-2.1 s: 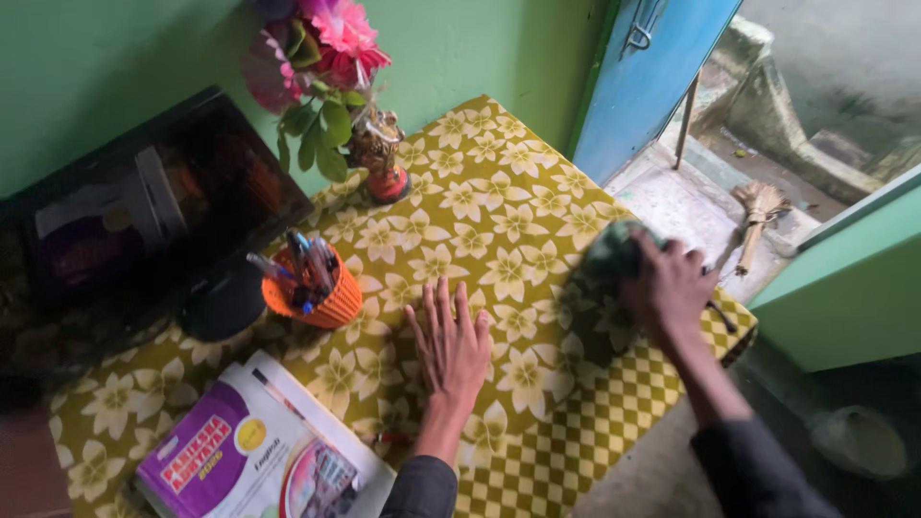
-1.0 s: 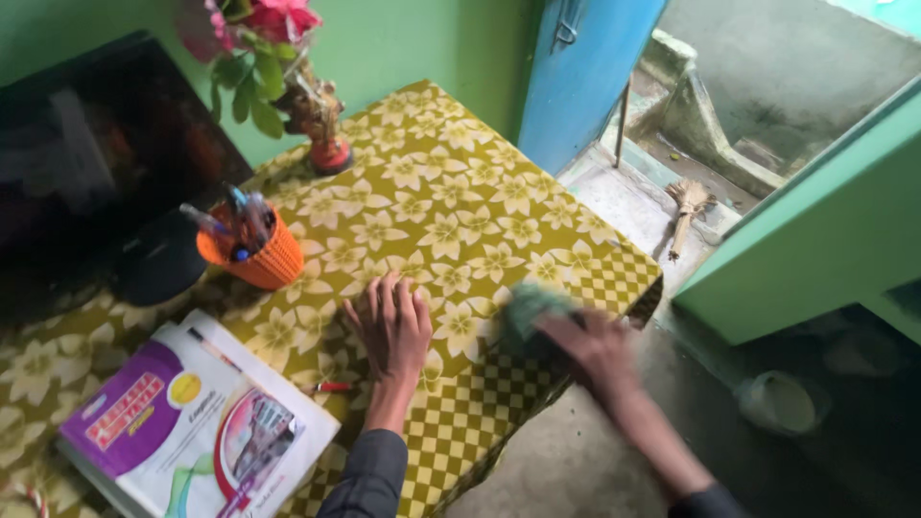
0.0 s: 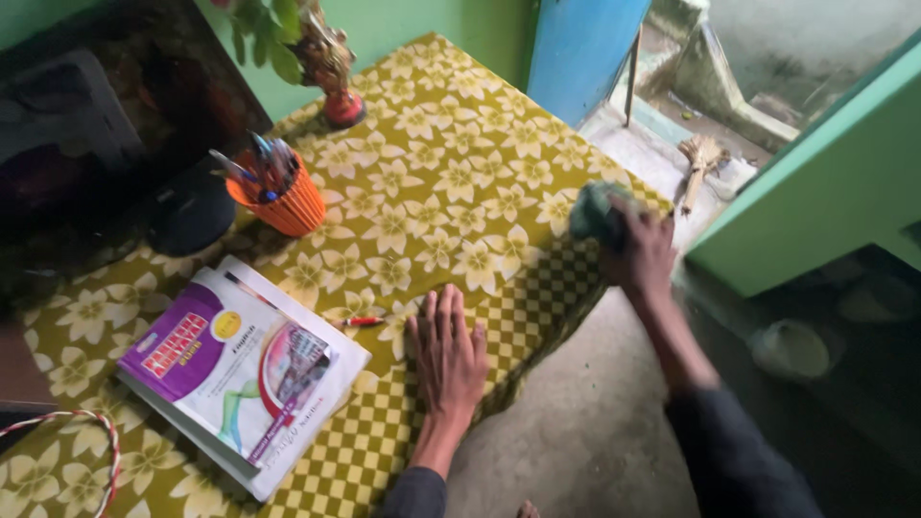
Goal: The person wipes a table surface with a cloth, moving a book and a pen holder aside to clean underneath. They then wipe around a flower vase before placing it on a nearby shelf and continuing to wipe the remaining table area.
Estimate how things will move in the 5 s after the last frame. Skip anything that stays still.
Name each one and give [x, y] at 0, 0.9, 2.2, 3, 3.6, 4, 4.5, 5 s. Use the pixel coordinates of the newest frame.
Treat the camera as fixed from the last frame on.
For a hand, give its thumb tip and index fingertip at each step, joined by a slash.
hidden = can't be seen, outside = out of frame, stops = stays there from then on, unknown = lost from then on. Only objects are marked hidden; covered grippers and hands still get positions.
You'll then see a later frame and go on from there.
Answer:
green and grey cleaning cloth: [602, 216] [441, 243] [479, 163] [385, 120] [461, 97] [409, 167] stops
vase with artificial flowers: [317, 46] [317, 46] [317, 46] [317, 46] [317, 46] [317, 46] [309, 22] outside
left hand: [481, 329]/[456, 295] [472, 325]/[445, 296] [431, 218]/[408, 177] [378, 161]/[352, 147] [405, 170]/[365, 153] [381, 172]/[342, 151] [344, 75]/[320, 72] [463, 19]/outside
right hand: [603, 250]/[605, 208] [463, 271]/[445, 226] [484, 195]/[475, 149] [396, 159]/[387, 122] [466, 131]/[467, 96] [362, 123]/[379, 69] [325, 74]/[322, 22] outside

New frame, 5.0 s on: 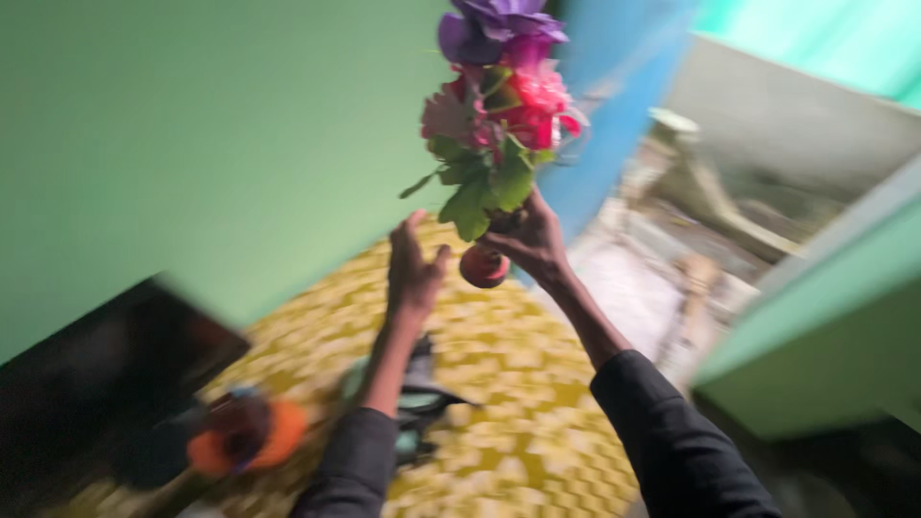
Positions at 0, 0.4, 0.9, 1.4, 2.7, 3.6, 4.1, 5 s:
green and grey cleaning cloth: [407, 399] [407, 399] [407, 399] [407, 399] [407, 399] [407, 399] [394, 390] [318, 317]
vase with artificial flowers: [498, 165] outside outside outside outside hidden hidden hidden
left hand: [449, 245]/[418, 210] [790, 236]/[760, 199] outside outside outside [460, 353]/[440, 314] [345, 392]/[347, 398] [345, 399]/[295, 397]
right hand: [481, 236]/[499, 180] [875, 213]/outside outside outside outside [558, 309]/[554, 300] [385, 433]/[379, 369] [286, 367]/[277, 328]

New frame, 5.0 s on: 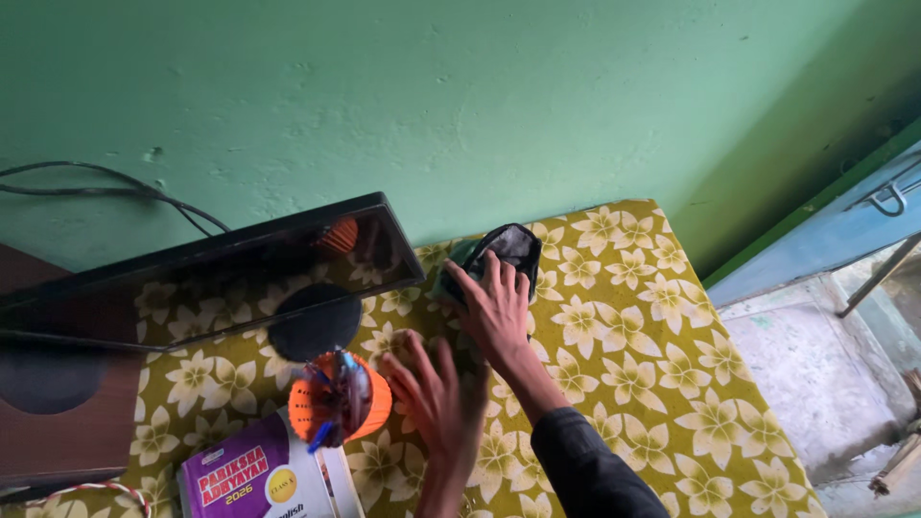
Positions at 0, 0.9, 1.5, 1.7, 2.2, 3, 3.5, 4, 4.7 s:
green and grey cleaning cloth: [494, 265] [579, 232] [511, 278] [599, 234] [575, 247] [497, 254] [494, 242] [478, 243] [659, 216]
left hand: [487, 363]/[441, 334] [439, 317]/[420, 292] [447, 331]/[432, 296] [451, 318]/[434, 287] [453, 320]/[434, 289] [454, 317]/[435, 293] [449, 320]/[433, 291] [451, 330]/[423, 295] [449, 316]/[422, 289]
right hand: [444, 299]/[453, 258] [577, 244]/[579, 211] [466, 307]/[476, 259] [571, 257]/[582, 219] [635, 234]/[616, 229] [518, 247]/[522, 237] [491, 259]/[505, 222] [458, 278]/[456, 243] [642, 243]/[638, 211]

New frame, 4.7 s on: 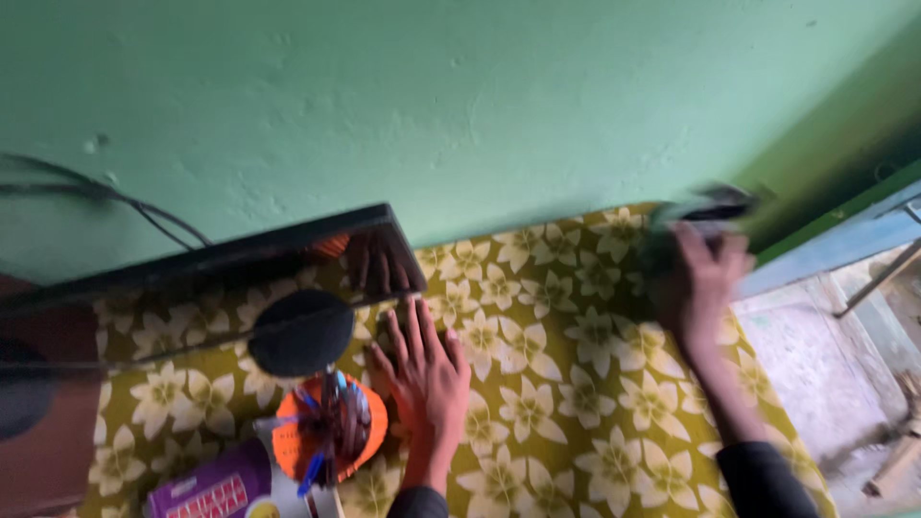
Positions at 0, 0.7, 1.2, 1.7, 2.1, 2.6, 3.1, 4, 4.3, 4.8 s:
green and grey cleaning cloth: [694, 233] [633, 228] [501, 270] [734, 302] [528, 386] [782, 413] [521, 457] outside outside outside
left hand: [448, 327]/[420, 296] [446, 329]/[418, 297] [443, 334]/[418, 301] [447, 333]/[423, 303] [468, 417]/[462, 376] [481, 417]/[469, 377] [462, 476]/[456, 440] outside/[446, 476] outside/[450, 502] outside
right hand: [667, 257]/[668, 222] [653, 246]/[637, 218] [466, 318]/[478, 267] [717, 305]/[745, 270] [500, 436]/[520, 380] [780, 406]/[808, 371] [499, 511]/[504, 470] outside outside outside

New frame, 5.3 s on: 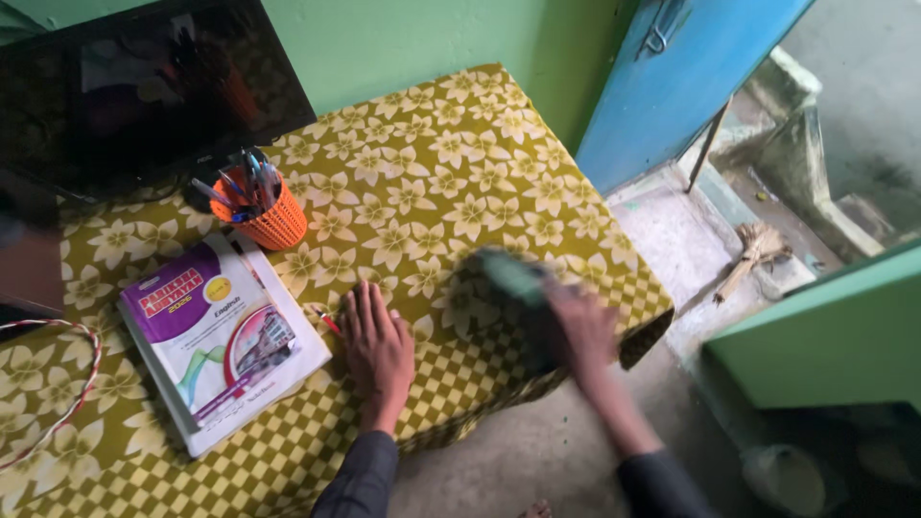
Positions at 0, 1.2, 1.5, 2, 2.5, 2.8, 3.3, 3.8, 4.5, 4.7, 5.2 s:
green and grey cleaning cloth: [518, 295] [598, 288] [470, 360] [548, 280] [492, 263] [652, 229] [395, 201] [530, 119] [476, 81] [499, 70] [389, 130]
left hand: [392, 313]/[368, 283] [397, 328]/[374, 298] [403, 326]/[377, 295] [404, 326]/[381, 293] [400, 333]/[384, 300] [406, 325]/[386, 293] [378, 222]/[358, 191] [381, 192]/[361, 177] [377, 143]/[352, 122] [377, 143]/[351, 123] [377, 180]/[361, 159]
right hand: [555, 312]/[545, 276] [597, 307]/[618, 285] [511, 370]/[506, 334] [545, 313]/[557, 271] [516, 278]/[515, 242] [636, 233]/[646, 198] [421, 207]/[401, 177] [533, 129]/[525, 94] [478, 91]/[469, 69] [512, 75]/[502, 49] [404, 150]/[388, 123]

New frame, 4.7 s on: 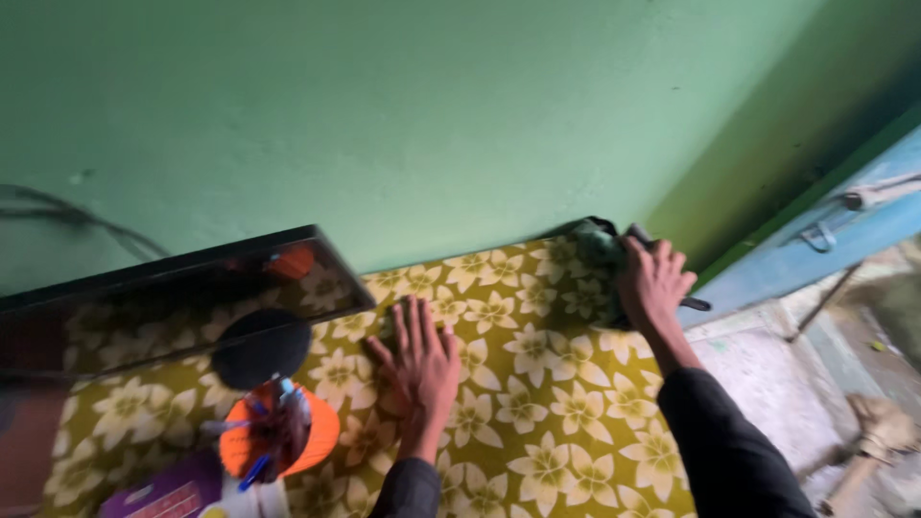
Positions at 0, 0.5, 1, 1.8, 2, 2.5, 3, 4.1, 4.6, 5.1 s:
green and grey cleaning cloth: [616, 259] [466, 337] [666, 348] [591, 458] outside [511, 515] outside outside outside outside
left hand: [448, 331]/[423, 300] [439, 367]/[426, 336] [442, 382]/[428, 346] [451, 493]/[439, 452] [453, 494]/[443, 453] outside/[443, 490] outside/[440, 490] outside outside outside
right hand: [632, 271]/[625, 236] [480, 363]/[467, 331] [661, 345]/[662, 317] [581, 479]/[588, 440] [701, 512]/[714, 477] outside/[523, 506] outside outside outside outside

